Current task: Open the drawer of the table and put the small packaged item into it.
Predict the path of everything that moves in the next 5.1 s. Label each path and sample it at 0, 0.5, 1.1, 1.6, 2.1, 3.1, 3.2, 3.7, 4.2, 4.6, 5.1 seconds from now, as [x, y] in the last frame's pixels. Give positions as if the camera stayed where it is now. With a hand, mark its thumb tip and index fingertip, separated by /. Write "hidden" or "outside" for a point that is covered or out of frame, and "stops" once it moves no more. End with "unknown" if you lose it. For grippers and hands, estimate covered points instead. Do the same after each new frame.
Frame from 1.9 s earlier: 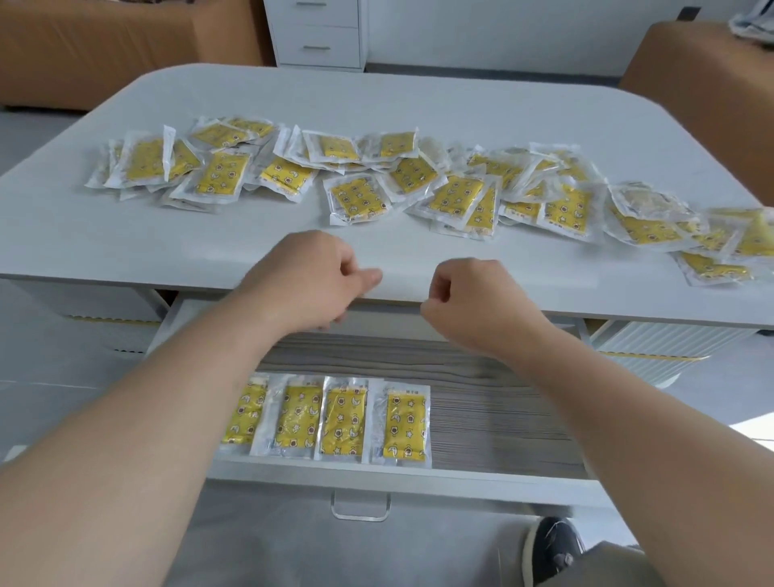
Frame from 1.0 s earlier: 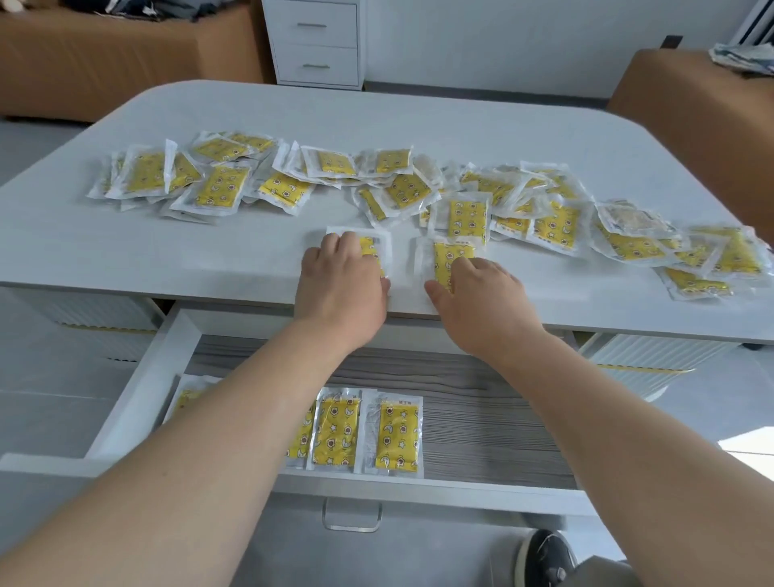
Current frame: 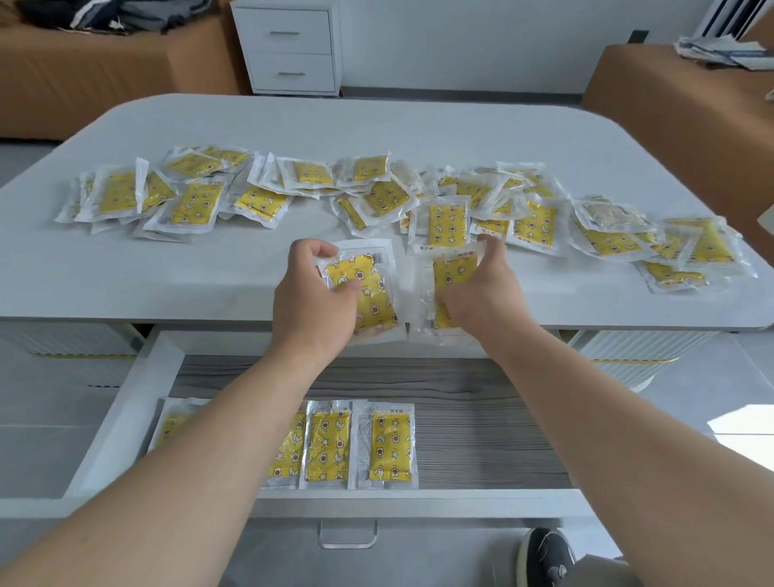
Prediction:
yellow packet in clear wrapper: [362, 292] [382, 282] [442, 298] [423, 303] [423, 354] [473, 451] stops
yellow packet in clear wrapper: [452, 288] [454, 291] [463, 410] [434, 446] stops
small bunch of yellow packets: [656, 243] [656, 243] [656, 243] [656, 243] [656, 243] [656, 243] [656, 243] [669, 240] [596, 235] [497, 236] [441, 250]
left hand: [355, 275]/[337, 251] [374, 270]/[355, 231] [433, 271]/[421, 242] [424, 286]/[398, 253] [420, 343]/[403, 310] [465, 306]/[460, 289] [481, 304]/[480, 288] [669, 242]/[641, 203] [606, 249]/[579, 213] [485, 262]/[482, 220] [401, 256]/[422, 232]
right hand: [456, 297]/[478, 238] [459, 279]/[483, 258] [462, 401]/[458, 367] [440, 434]/[436, 396] [446, 404]/[433, 368] [489, 406]/[498, 416] [510, 384]/[520, 403] [702, 233]/[742, 227] [634, 245]/[649, 220] [520, 248]/[542, 226] [480, 225]/[479, 231]

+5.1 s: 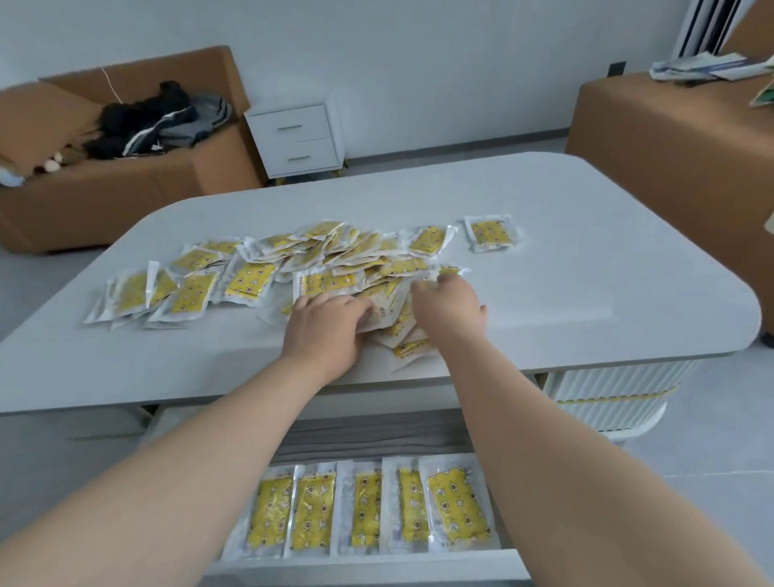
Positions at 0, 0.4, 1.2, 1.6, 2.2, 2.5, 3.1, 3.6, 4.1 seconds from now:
yellow packet in clear wrapper: [450, 274] [470, 276] [478, 421] [505, 500] [513, 506] stops
yellow packet in clear wrapper: hidden [342, 289] [377, 380] [397, 442] [426, 439] [444, 452] [493, 506] stops
left hand: [355, 320]/[375, 296] [338, 291]/[339, 281] [381, 360]/[346, 344] [405, 444]/[385, 423] [417, 427]/[401, 400] [428, 444]/[425, 430] [389, 365]/[383, 363] [368, 349]/[368, 336] [399, 356]/[399, 327]
right hand: [425, 283]/[433, 287] [479, 281]/[491, 260] [472, 417]/[474, 395] [495, 496]/[495, 469] [513, 468]/[487, 432] [459, 453]/[441, 405] [481, 494]/[478, 460] [454, 441]/[473, 440] [463, 307]/[470, 327]

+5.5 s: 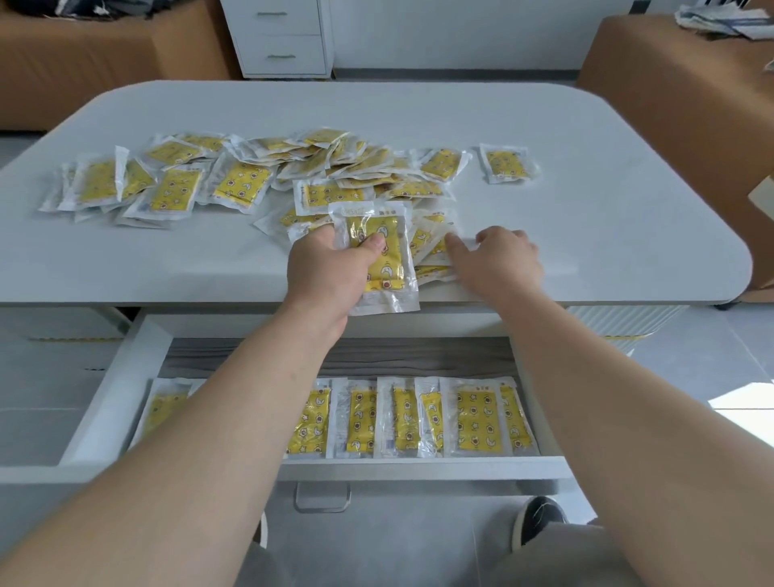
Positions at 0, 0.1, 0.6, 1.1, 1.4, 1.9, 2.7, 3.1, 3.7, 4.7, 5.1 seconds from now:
yellow packet in clear wrapper: [376, 253] [380, 259] [347, 271] [209, 365] [167, 403] [168, 418] [140, 411] stops
yellow packet in clear wrapper: [445, 246] [443, 244] [440, 184] [253, 250] [223, 300] [204, 339] [186, 390] [157, 427] [156, 439] stops
yellow packet in clear wrapper: [310, 231] [310, 231] [310, 231] [310, 231] [310, 231] [310, 231] [310, 231] [310, 231] [310, 231] [326, 261] [327, 261]
yellow packet in clear wrapper: hidden hidden hidden hidden [405, 250] [405, 250] [405, 250] [405, 250] [405, 250] [412, 245] [423, 258]
left hand: [381, 228]/[334, 221] [385, 230]/[336, 220] [358, 229]/[344, 245] [226, 352]/[212, 323] [175, 392]/[167, 349] [152, 390]/[168, 380] [241, 365]/[245, 343] [206, 401]/[200, 381] [217, 405]/[202, 374] [336, 262]/[317, 263] [337, 273]/[291, 219]
right hand: [452, 233]/[481, 243] [438, 239]/[468, 245] [481, 197]/[482, 187] [302, 262]/[307, 250] [279, 300]/[290, 286] [271, 352]/[265, 321] [248, 383]/[248, 368] [279, 374]/[284, 364] [285, 351]/[292, 349] [396, 245]/[428, 235] [426, 261]/[430, 245]

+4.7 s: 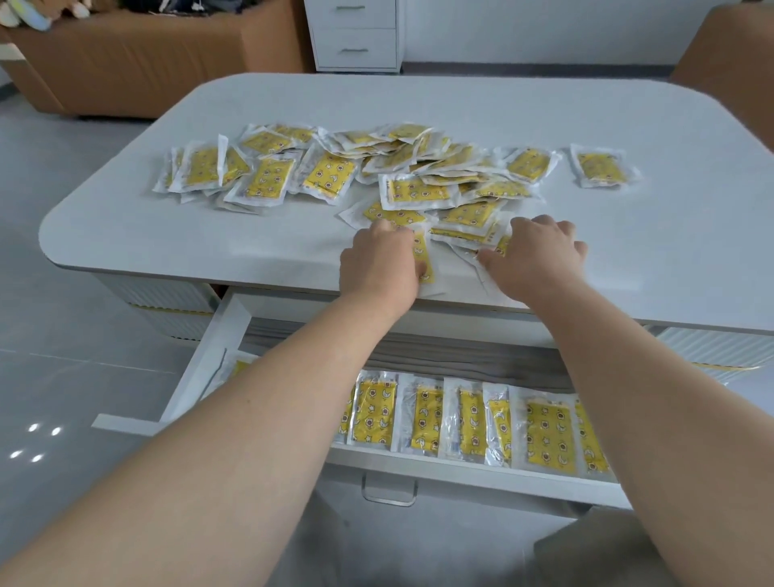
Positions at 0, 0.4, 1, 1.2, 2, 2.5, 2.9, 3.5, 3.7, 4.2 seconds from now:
yellow packet in clear wrapper: [414, 257] [413, 256] [417, 255] [422, 253] [316, 380] [314, 401] stops
yellow packet in clear wrapper: [499, 247] [510, 261] [576, 202] [571, 191] [392, 337] [373, 392] [356, 396] [347, 417] stops
left hand: [423, 258]/[402, 257] [422, 269]/[382, 213] [424, 269]/[372, 194] [420, 257]/[398, 211] [325, 366]/[305, 339] [318, 397]/[302, 365] [302, 367]/[294, 340] [328, 307]/[329, 296] [354, 272]/[353, 266] [427, 272]/[409, 230]
right hand: [484, 245]/[516, 238] [514, 265]/[519, 248] [596, 228]/[600, 177] [599, 230]/[596, 175] [398, 332]/[399, 308] [381, 379]/[382, 365] [362, 387]/[364, 372] [346, 397]/[372, 355] [378, 336]/[391, 332] [494, 267]/[514, 236]

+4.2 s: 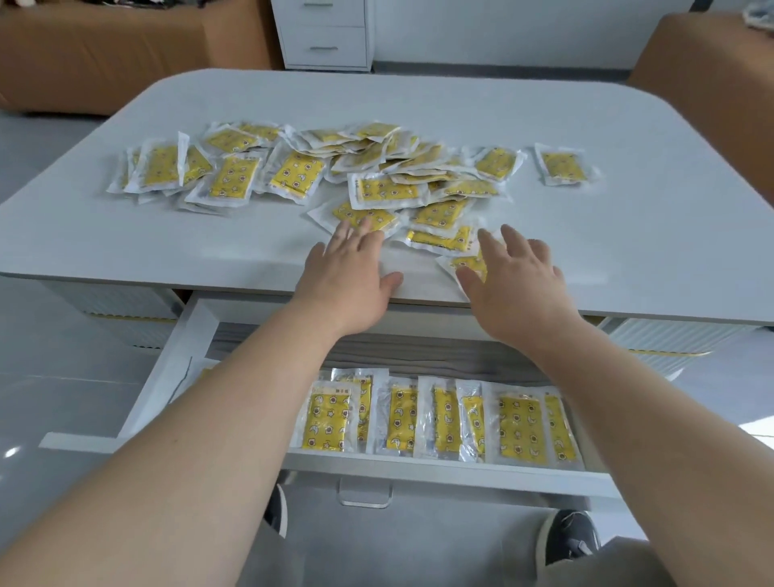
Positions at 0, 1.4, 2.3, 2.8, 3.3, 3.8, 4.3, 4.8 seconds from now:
yellow packet in clear wrapper: [364, 218] [372, 271] [376, 402] [376, 414] [367, 412] stops
yellow packet in clear wrapper: [469, 267] [463, 277] [449, 380] [445, 402] [408, 419] stops
heap of yellow packets: [400, 159] [400, 159] [400, 159] [400, 159] [400, 159] [400, 159] [403, 164] [409, 184]
left hand: [397, 271]/[378, 229] [378, 262]/[356, 250] [383, 399]/[385, 359] [381, 417]/[371, 361] [342, 382]/[344, 359] [381, 334]/[364, 323] [474, 175]/[446, 152] [420, 168]/[396, 146]
right hand: [461, 264]/[480, 234] [461, 261]/[474, 268] [453, 355]/[449, 336] [449, 382]/[449, 365] [404, 408]/[414, 375] [408, 372]/[410, 372] [511, 168]/[537, 158] [419, 169]/[447, 169]

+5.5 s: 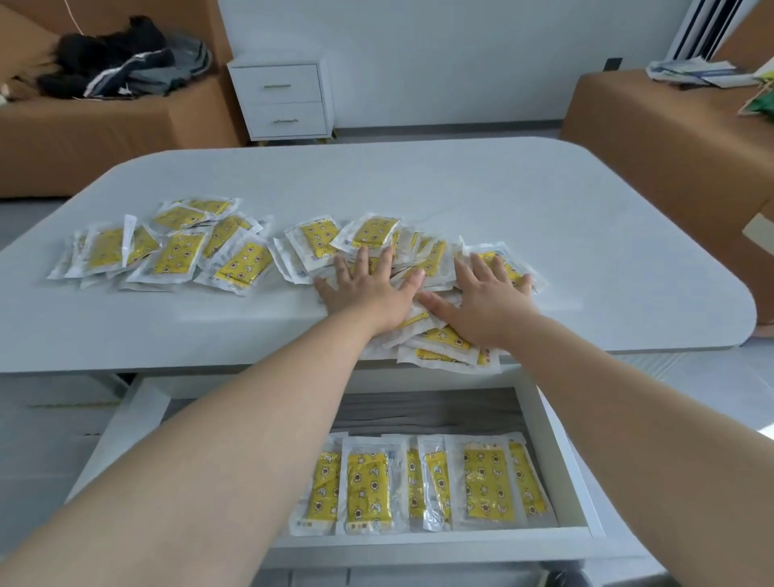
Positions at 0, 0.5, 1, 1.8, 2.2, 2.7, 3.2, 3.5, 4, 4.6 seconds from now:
yellow packet in clear wrapper: hidden hidden hidden hidden hidden [119, 302] [99, 341] [113, 343] [117, 272] [238, 267]
yellow packet in clear wrapper: hidden hidden hidden hidden hidden hidden [285, 318] [274, 294] [352, 297] [401, 273]
bunch of yellow packets: [162, 244] [162, 244] [160, 245] [201, 284] [202, 285] [207, 289] stops
left hand: [421, 268]/[389, 243] [257, 225]/[237, 216] [163, 193]/[146, 188] [235, 259]/[218, 246] [194, 232]/[174, 229] [79, 316]/[64, 310] [65, 362]/outside [86, 370]/[66, 364] [60, 283]/[33, 276] [236, 277]/[212, 266]
right hand: [421, 293]/[455, 256] [285, 251]/[318, 226] [137, 258]/[171, 221] [189, 322]/[225, 271] [219, 312]/[239, 260] [208, 363]/[264, 324] [260, 363]/[239, 352] [305, 337]/[265, 297] [363, 311]/[353, 304] [395, 286]/[397, 280]

